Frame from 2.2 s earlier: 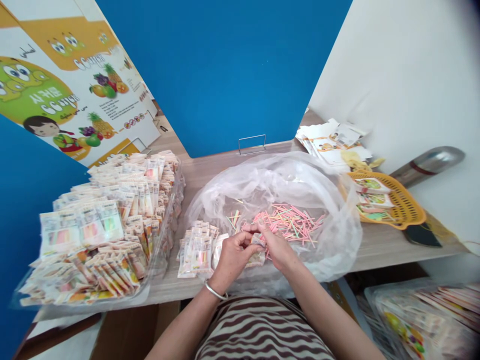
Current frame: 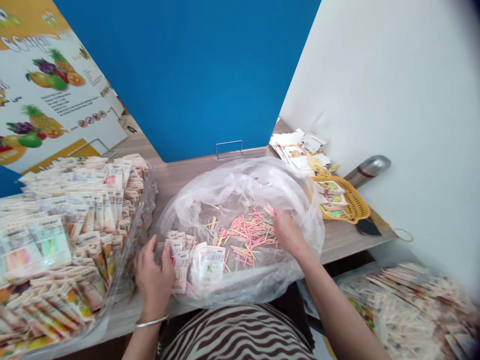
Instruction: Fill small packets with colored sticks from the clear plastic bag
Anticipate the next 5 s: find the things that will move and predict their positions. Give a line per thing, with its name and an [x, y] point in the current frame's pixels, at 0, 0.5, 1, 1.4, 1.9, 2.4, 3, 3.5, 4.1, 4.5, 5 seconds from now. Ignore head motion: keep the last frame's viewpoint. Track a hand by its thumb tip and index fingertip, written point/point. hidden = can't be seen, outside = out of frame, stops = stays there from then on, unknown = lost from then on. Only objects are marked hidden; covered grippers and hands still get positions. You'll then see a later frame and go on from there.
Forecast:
small printed packet: [212, 264] [212, 264] [212, 264] [212, 264] [210, 261] [209, 259] [213, 259] [221, 267] [211, 256] [155, 268] [152, 265]
bunch of colored sticks: hidden [249, 226] [248, 234] [247, 237] [265, 230] [243, 244] [239, 246] [239, 241] [223, 246] hidden hidden
left hand: [168, 246]/[160, 235] [230, 221]/[239, 216] [233, 224]/[245, 225] [253, 240]/[249, 241] [226, 257]/[226, 245] [217, 263]/[214, 261] [218, 252]/[208, 238] [230, 261]/[219, 267] [225, 255]/[235, 255] [169, 263]/[174, 265] [197, 227]/[195, 222]

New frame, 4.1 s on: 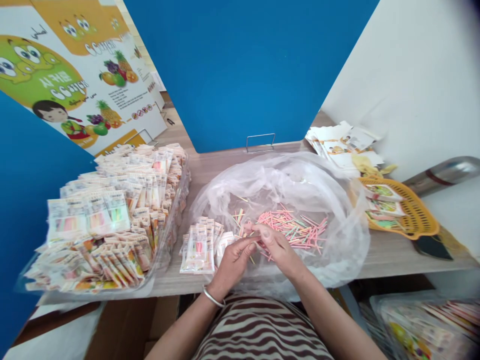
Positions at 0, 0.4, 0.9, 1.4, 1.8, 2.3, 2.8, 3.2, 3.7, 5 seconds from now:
small printed packet: [246, 243] [195, 246] stops
left hand: [254, 245]/[263, 246] [202, 243]/[205, 245] [226, 214]/[224, 209] [211, 209]/[210, 206] [214, 203]/[213, 202] [208, 199]/[207, 197] [210, 197]/[209, 195] [211, 198]/[209, 197] [211, 199]/[209, 196] [274, 264]/[270, 261]
right hand: [260, 229]/[244, 230] [241, 221]/[234, 220] [239, 224]/[237, 218] [260, 220]/[255, 221] [261, 230]/[256, 229] [271, 216]/[271, 221] [276, 244]/[273, 245] [268, 250]/[271, 241] [270, 246]/[266, 239] [287, 230]/[285, 220]

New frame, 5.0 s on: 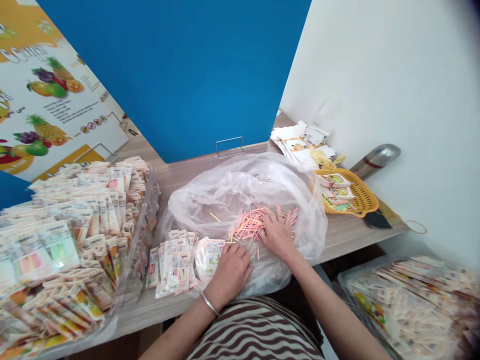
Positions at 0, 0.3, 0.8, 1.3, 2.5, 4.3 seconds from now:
bunch of colored sticks: hidden hidden [255, 236] [254, 231] [263, 231] [277, 217]
left hand: [253, 267]/[249, 265] [252, 269]/[250, 267] [259, 224]/[259, 222] unknown
right hand: [263, 230]/[260, 221] [266, 225]/[261, 219] [251, 236]/[251, 241] [252, 227]/[249, 233] [253, 227]/[258, 235] [270, 210]/[271, 217]

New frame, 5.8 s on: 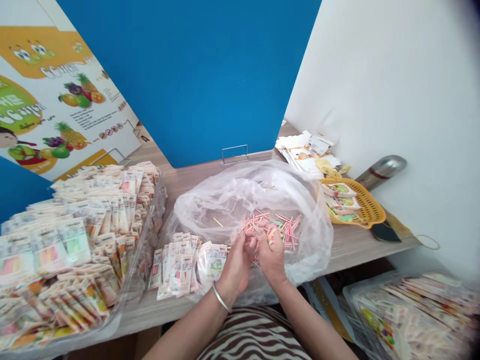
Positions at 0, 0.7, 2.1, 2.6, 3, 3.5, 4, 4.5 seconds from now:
small printed packet: [216, 261] [215, 258] [236, 273] [234, 264] [231, 273] [177, 263] [182, 268] [182, 268]
bunch of colored sticks: [270, 237] [281, 240] [245, 250] [241, 253] hidden hidden hidden hidden
left hand: [248, 232]/[255, 236] [223, 270]/[226, 260] [243, 267]/[234, 272] [237, 259]/[247, 252] [229, 263]/[234, 263] [181, 255]/[172, 246] [278, 281]/[281, 284] [277, 282]/[275, 277]
right hand: [258, 229]/[256, 227] [267, 229]/[263, 235] [248, 225]/[234, 233] [231, 259]/[229, 242] [243, 270]/[241, 273] [287, 230]/[290, 233] [282, 244]/[280, 231] [280, 236]/[276, 227]

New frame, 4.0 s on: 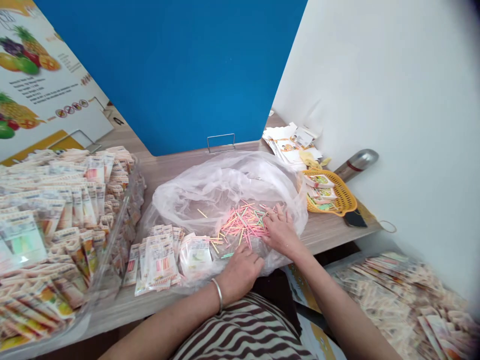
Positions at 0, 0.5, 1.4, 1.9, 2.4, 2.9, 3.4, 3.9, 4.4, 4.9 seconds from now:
bunch of colored sticks: hidden hidden hidden [263, 230] [262, 215] [249, 216] [255, 208] [247, 225] [246, 227] [245, 231]
left hand: [260, 269]/[263, 271] [259, 269]/[258, 264] [221, 230]/[219, 223] [222, 234]/[223, 229] [246, 267]/[253, 262] [247, 270]/[252, 261] [237, 228]/[240, 224] [234, 217]/[247, 218] [233, 216]/[243, 214] [240, 233]/[237, 221]
right hand: [265, 233]/[263, 221] [264, 226]/[260, 217] [252, 241]/[252, 239] [259, 229]/[260, 237] [256, 218]/[255, 222] [250, 220]/[247, 217] [250, 208]/[251, 214] [243, 218]/[241, 225] [239, 219]/[231, 226] [237, 225]/[228, 225]

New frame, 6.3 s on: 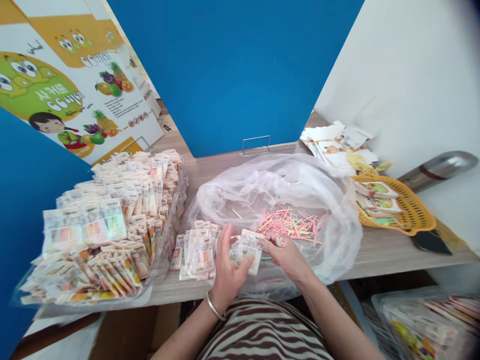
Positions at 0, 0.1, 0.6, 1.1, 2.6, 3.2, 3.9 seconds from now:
small printed packet: [249, 251] [252, 251] [260, 256] [260, 250] [200, 251] [200, 246] [197, 251]
left hand: [250, 251]/[234, 224] [249, 246]/[245, 232] [266, 255]/[255, 257] [268, 246]/[268, 253] [193, 239]/[197, 242] [212, 239]/[211, 231] [241, 219]/[240, 209]
right hand: [257, 239]/[268, 249] [259, 242]/[269, 252] [283, 215]/[265, 220] [258, 235]/[254, 243] [276, 232]/[270, 228] [286, 216]/[279, 217] unknown

